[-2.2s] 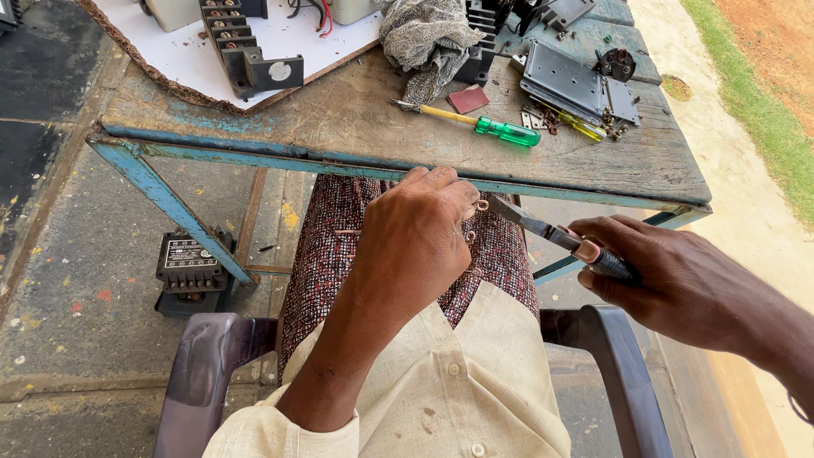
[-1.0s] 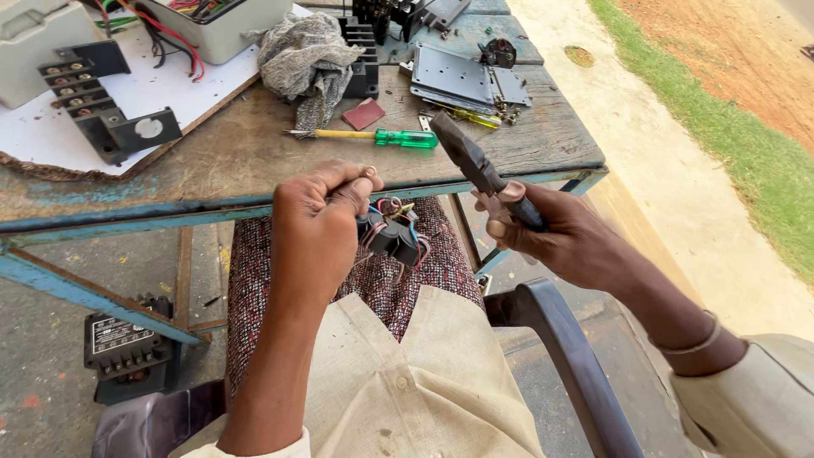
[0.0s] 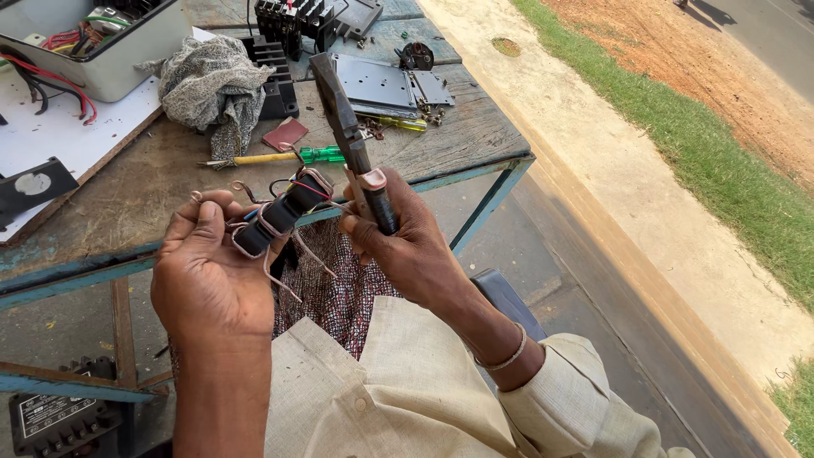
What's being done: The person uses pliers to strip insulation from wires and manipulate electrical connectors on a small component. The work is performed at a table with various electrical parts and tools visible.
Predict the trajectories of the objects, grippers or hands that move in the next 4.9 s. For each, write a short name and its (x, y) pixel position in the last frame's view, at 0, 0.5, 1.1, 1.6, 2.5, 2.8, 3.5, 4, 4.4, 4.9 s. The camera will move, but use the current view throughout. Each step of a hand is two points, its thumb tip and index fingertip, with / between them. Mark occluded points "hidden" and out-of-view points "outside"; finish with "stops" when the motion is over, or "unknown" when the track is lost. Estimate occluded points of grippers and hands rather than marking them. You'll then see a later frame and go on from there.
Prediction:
combination pliers: (357, 155) (317, 184) (307, 188) (349, 159) (309, 150) (343, 136) (321, 243) (322, 239) (327, 244) (330, 253)
black coil component with wires: (282, 214) (305, 239) (296, 243) (271, 263) (309, 279) (281, 277) (222, 263) stops
left hand: (206, 208)/(215, 197) (257, 236)/(223, 158) (318, 240)/(319, 217) (292, 237)/(290, 223) (301, 239)/(302, 232) (261, 231)/(266, 232) (205, 234)/(214, 222) (208, 233)/(212, 221) (214, 237)/(215, 227) (210, 239)/(214, 232)
right hand: (344, 221)/(346, 199) (350, 235)/(347, 190) (327, 253)/(322, 212) (345, 236)/(336, 219) (316, 224)/(309, 190) (324, 209)/(325, 183) (327, 298)/(338, 273) (330, 288)/(342, 262) (330, 295)/(340, 264) (341, 319)/(349, 311)

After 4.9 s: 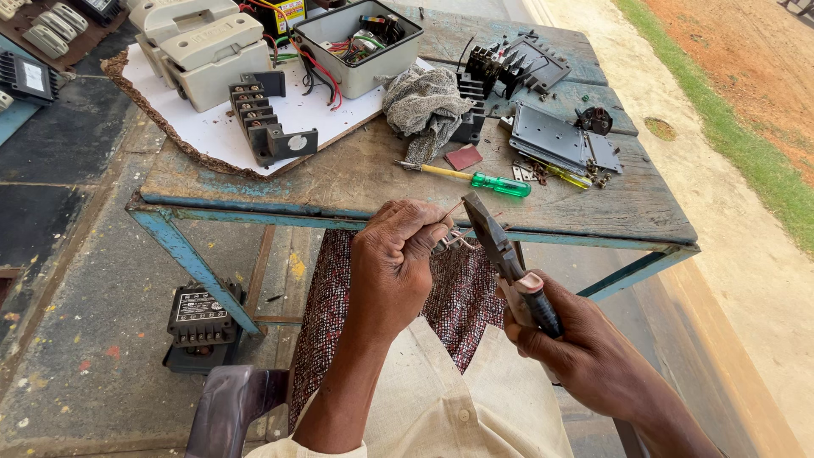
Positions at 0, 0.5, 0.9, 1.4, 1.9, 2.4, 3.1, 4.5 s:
combination pliers: (514, 267) (510, 264) (515, 275) (526, 270) (562, 268) (534, 290) (529, 293) (584, 311)
black coil component with wires: (445, 240) (448, 242) (451, 251) (440, 272) (443, 303) (437, 317) (433, 323) (430, 320)
left hand: (446, 223)/(450, 218) (445, 221)/(448, 213) (451, 226)/(453, 221) (440, 219)/(445, 216) (440, 231)/(451, 235) (444, 238)/(455, 243) (445, 239)/(455, 246) (435, 231)/(443, 227)
right hand: (508, 327)/(513, 323) (499, 313)/(510, 301) (520, 346)/(511, 324) (540, 329)/(522, 295) (579, 321)/(571, 280) (563, 348)/(548, 315) (555, 364)/(538, 339) (595, 394)/(570, 336)

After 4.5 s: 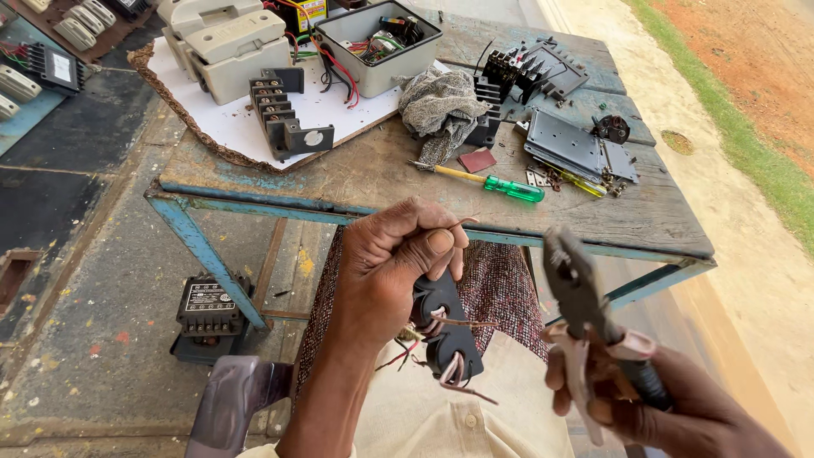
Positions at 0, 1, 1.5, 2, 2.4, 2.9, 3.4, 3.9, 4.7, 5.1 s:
combination pliers: (595, 324) (560, 328) (549, 332) (540, 327) (525, 332) (545, 334) (561, 338) (570, 329) (563, 325) (544, 326)
black coil component with wires: (444, 326) (443, 337) (442, 339) (445, 341) (455, 343) (442, 339) (425, 345) (417, 357) (415, 364) (434, 363)
left hand: (452, 238)/(460, 235) (472, 261)/(476, 264) (473, 259)/(477, 265) (470, 261)/(476, 265) (480, 257)/(485, 264) (470, 258)/(477, 260) (475, 280)/(483, 274) (471, 274)/(479, 270) (470, 275)/(480, 272) (462, 265)/(469, 268)
right hand: (605, 408)/(581, 349) (594, 420)/(568, 375) (569, 410)/(544, 366) (566, 415)/(528, 369) (526, 411)/(505, 355) (574, 434)/(537, 383) (614, 423)/(583, 377) (587, 391)/(578, 327) (566, 375)/(578, 344) (537, 384)/(537, 349)

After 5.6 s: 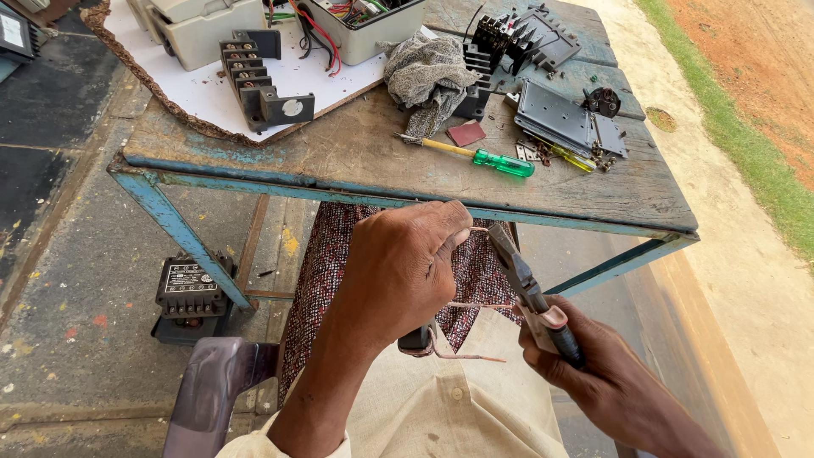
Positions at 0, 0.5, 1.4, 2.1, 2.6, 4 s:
combination pliers: (534, 296) (552, 289) (551, 292) (542, 294) (526, 286) (546, 293)
black coil component with wires: (415, 333) (412, 332) (413, 333) (431, 337) (437, 328) (445, 333)
left hand: (452, 231)/(460, 232) (462, 237)/(472, 234) (468, 241)/(476, 238) (462, 245)/(474, 240) (454, 230)/(467, 220) (471, 238)/(488, 226)
right hand: (527, 349)/(531, 323) (553, 335)/(550, 287) (565, 338)/(559, 293) (531, 337)/(544, 331) (517, 336)/(517, 326) (532, 334)/(545, 333)

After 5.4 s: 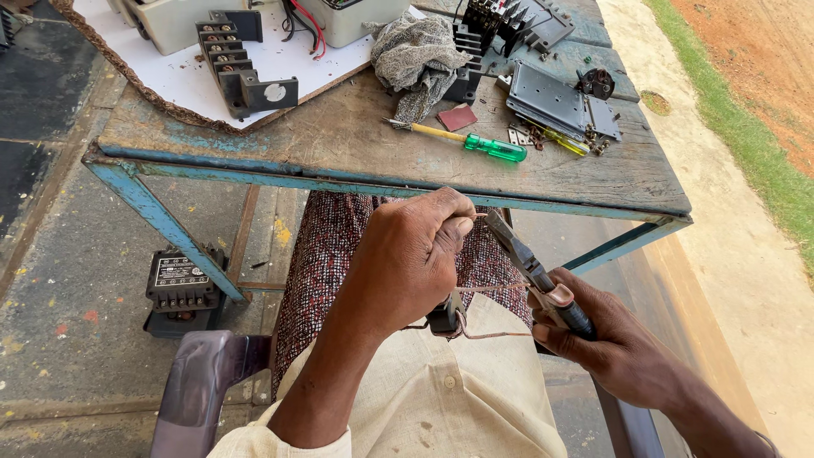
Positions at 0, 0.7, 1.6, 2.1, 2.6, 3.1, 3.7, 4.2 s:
combination pliers: (539, 276) (523, 275) (539, 279) (514, 281) (537, 270) (531, 273) (529, 268) (533, 275)
black coil component with wires: (444, 313) (452, 315) (446, 323) (471, 316) (446, 316) (468, 316) (469, 315) (462, 310)
right hand: (531, 324)/(529, 294) (512, 327)/(510, 298) (532, 316)/(530, 298) (497, 325)/(501, 311) (537, 316)/(540, 308) (523, 328)/(528, 319) (519, 321)/(521, 295) (536, 332)/(529, 301)

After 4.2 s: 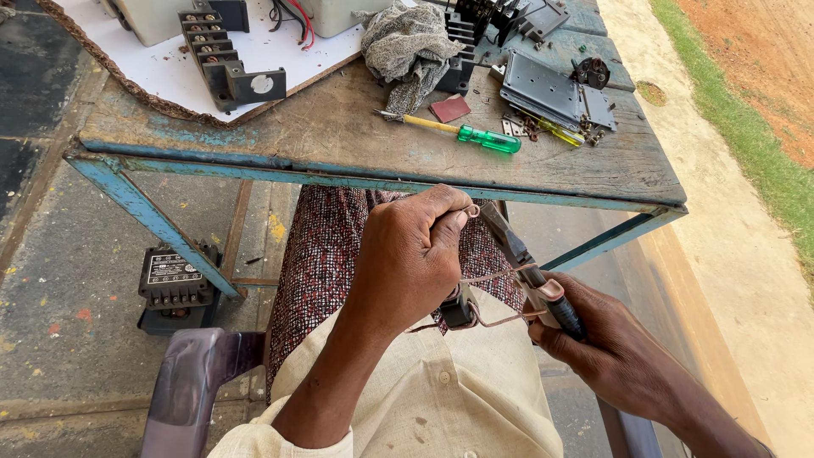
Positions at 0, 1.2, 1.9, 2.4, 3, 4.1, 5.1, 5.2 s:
combination pliers: (529, 270) (520, 276) (561, 244) (558, 245) (556, 241) (555, 253) (551, 259) (548, 263)
black coil component with wires: (457, 305) (482, 310) (462, 324) (461, 331) (456, 329) (459, 314) (451, 320) (451, 323)
left hand: (460, 210)/(471, 205) (475, 215)/(482, 213) (476, 233)/(493, 237) (479, 239)/(484, 240) (474, 235)/(476, 235) (476, 229)/(478, 225) (462, 239)/(478, 226) (466, 237)/(478, 228)
right hand: (532, 327)/(525, 295) (502, 333)/(503, 282) (572, 275)/(590, 205) (578, 258)/(595, 206) (575, 263)/(602, 209) (588, 297)/(576, 240) (572, 295)/(582, 296) (570, 294)/(584, 295)

